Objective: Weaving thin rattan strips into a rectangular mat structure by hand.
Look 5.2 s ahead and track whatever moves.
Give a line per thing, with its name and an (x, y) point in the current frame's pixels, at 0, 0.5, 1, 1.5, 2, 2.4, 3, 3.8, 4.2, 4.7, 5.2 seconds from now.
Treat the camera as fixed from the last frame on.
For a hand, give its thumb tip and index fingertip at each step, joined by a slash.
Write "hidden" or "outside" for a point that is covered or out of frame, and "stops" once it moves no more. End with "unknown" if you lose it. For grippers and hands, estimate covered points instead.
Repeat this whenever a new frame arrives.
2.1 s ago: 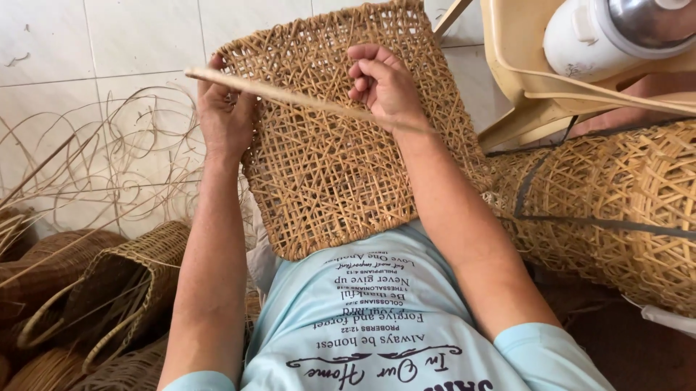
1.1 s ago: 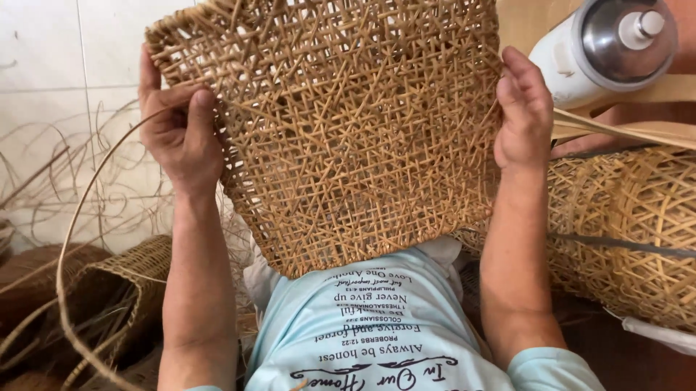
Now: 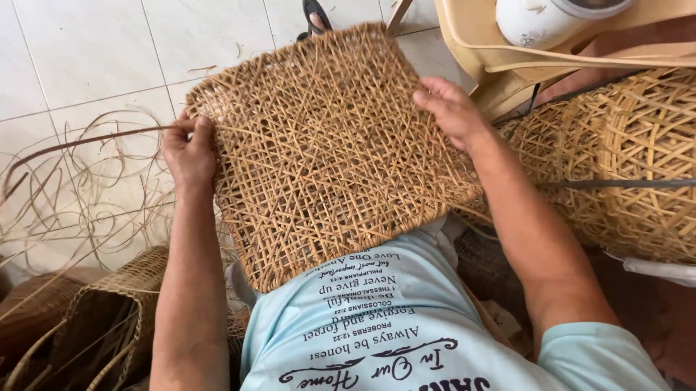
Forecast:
long thin rattan strip: (33, 157) (15, 149) (114, 85) (135, 104) (319, 68) (350, 102) (367, 128) (373, 90) (361, 60) (357, 39) (373, 28)
left hand: (203, 120)/(198, 123) (211, 120)/(206, 115) (96, 60)/(107, 58) (89, 85)/(101, 85) (159, 88)/(165, 88) (175, 94)/(181, 83) (179, 106)/(182, 85) (302, 190)/(295, 160) stops
right hand: (420, 94)/(426, 76) (405, 113)/(419, 78) (234, 115)/(210, 88) (237, 122)/(216, 110) (230, 97)/(225, 100) (218, 108)/(203, 96) (210, 106)/(196, 97) (251, 103)/(256, 105) (253, 94)/(256, 108) (256, 98)/(262, 115) (267, 92)/(267, 106)

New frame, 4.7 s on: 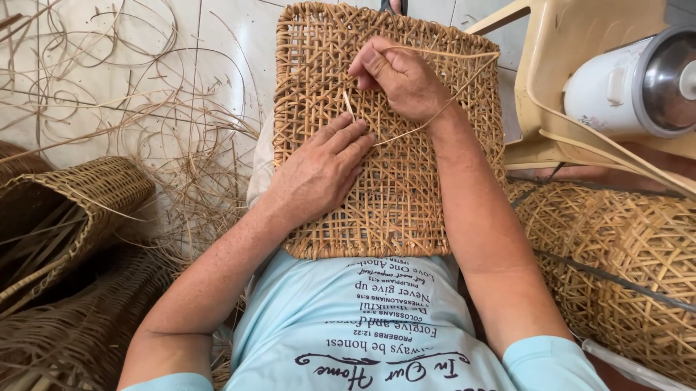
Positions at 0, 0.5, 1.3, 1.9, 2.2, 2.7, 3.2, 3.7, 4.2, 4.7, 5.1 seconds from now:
long thin rattan strip: (496, 54) (511, 52) (519, 78) (512, 101) (511, 117) (500, 101) (504, 61) (506, 36) (533, 67) (527, 62) (518, 42)
left hand: (362, 166)/(370, 135) (363, 167)/(371, 135) (366, 167)/(374, 136) (369, 168)/(376, 136) (370, 171)/(379, 142) (370, 163)/(379, 132) (367, 165)/(377, 129) (366, 166)/(378, 128) (365, 168)/(383, 130) stops
right hand: (364, 56)/(356, 75) (373, 55)/(361, 68) (363, 62)/(367, 73) (374, 71)/(379, 61) (371, 86)/(370, 73) (364, 88)/(361, 77) (370, 58)/(365, 63) (367, 58)/(361, 64) (391, 42)/(382, 45) (385, 53)/(377, 59) (377, 54)/(370, 64)

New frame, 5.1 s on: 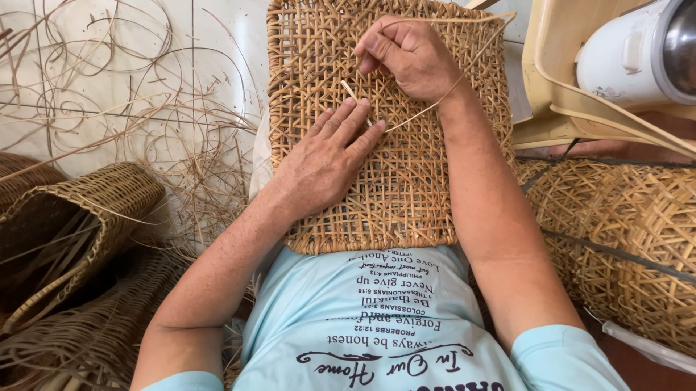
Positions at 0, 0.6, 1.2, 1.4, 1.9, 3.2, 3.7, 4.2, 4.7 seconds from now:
square woven rattan mat: (387, 123) (385, 124) (386, 125) (385, 125) (385, 125) (395, 125) (401, 125) stops
long thin rattan strip: (511, 15) outside (395, 16) (341, 13) (216, 51) (394, 8) (386, 7) (452, 149) (477, 186)
left hand: (360, 160)/(379, 120) (357, 159)/(381, 117) (362, 157)/(381, 113) (368, 156)/(378, 110) (361, 154)/(369, 105) (359, 155)/(377, 114) (359, 145)/(375, 116) (325, 78)/(335, 54) (337, 69)/(338, 49)
right hand: (364, 41)/(358, 52) (361, 40)/(361, 53) (342, 44)/(358, 60) (336, 47)/(344, 58) (311, 79)/(333, 72) (365, 66)/(354, 69) (365, 65)/(358, 65) (393, 39)/(391, 49) (366, 60)/(372, 62)

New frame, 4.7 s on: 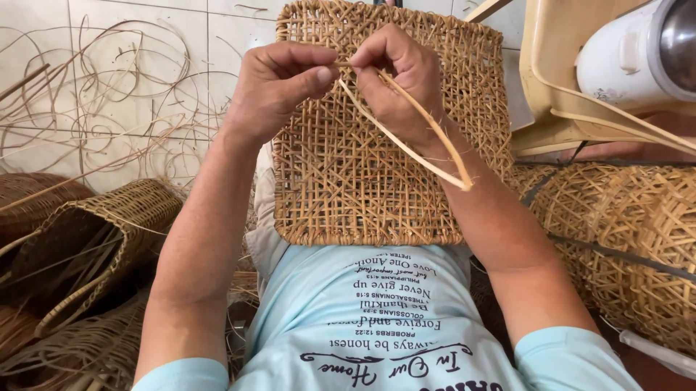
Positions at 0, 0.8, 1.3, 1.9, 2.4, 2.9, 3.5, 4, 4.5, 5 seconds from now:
long thin rattan strip: (468, 186) (504, 195) (484, 63) (280, 10) (245, 18) (302, 21) (420, 36) (414, 45) (333, 50) (317, 62)
left hand: (328, 79)/(329, 62) (325, 85)/(328, 80) (367, 131)/(375, 95) (343, 145)/(346, 108) (314, 123)/(319, 110) (338, 139)/(347, 131) (379, 166)/(390, 133) (402, 179)/(405, 123) (403, 169)/(400, 105) (390, 163)/(391, 103)
right hand: (356, 70)/(360, 72) (353, 94)/(351, 87) (377, 76)/(373, 71) (350, 50)/(369, 58) (344, 47)/(360, 55) (355, 47)/(367, 57) (357, 65)/(350, 71) (344, 64)/(337, 70) (343, 63)/(322, 71) (316, 69)/(322, 83)

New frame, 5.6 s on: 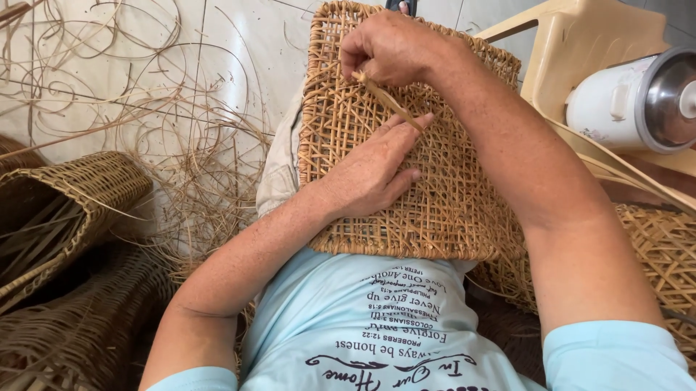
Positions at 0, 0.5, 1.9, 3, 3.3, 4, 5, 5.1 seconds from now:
long thin rattan strip: (360, 76) (376, 49) (495, 90) (481, 49) (473, 52) (471, 48) (452, 18) (455, 17)
left hand: (409, 174)/(426, 121) (411, 170)/(424, 123) (408, 175)/(423, 141) (368, 89)/(361, 75) (369, 87)/(356, 83) (350, 90)/(354, 85) (355, 76)/(347, 71) (355, 71)/(345, 77)
right hand: (367, 73)/(356, 78) (358, 69)/(357, 77) (382, 84)/(390, 86) (390, 82)/(395, 77) (391, 84)/(396, 81) (387, 86)/(393, 81) (380, 87)/(388, 88) (380, 87)/(388, 89)

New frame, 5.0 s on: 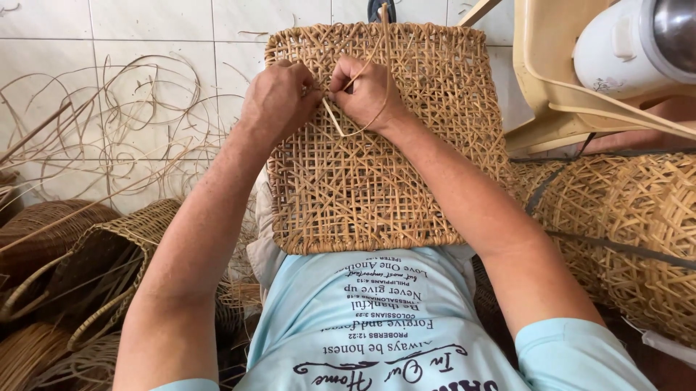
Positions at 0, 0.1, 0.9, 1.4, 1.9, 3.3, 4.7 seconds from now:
long thin rattan strip: (385, 11) (388, 10) (319, 13) outside (346, 90) (318, 96) (259, 51)
left hand: (313, 90)/(305, 88) (312, 86)/(306, 94) (297, 82)/(294, 89) (314, 93)/(290, 97) (275, 60)/(272, 82) (287, 54)/(303, 50) (206, 4)/outside
right hand: (337, 94)/(340, 93) (337, 94)/(340, 94) (319, 91)/(324, 88) (324, 94)/(327, 89) (326, 99)/(328, 100) (323, 91)/(323, 83) (330, 101)/(318, 84)

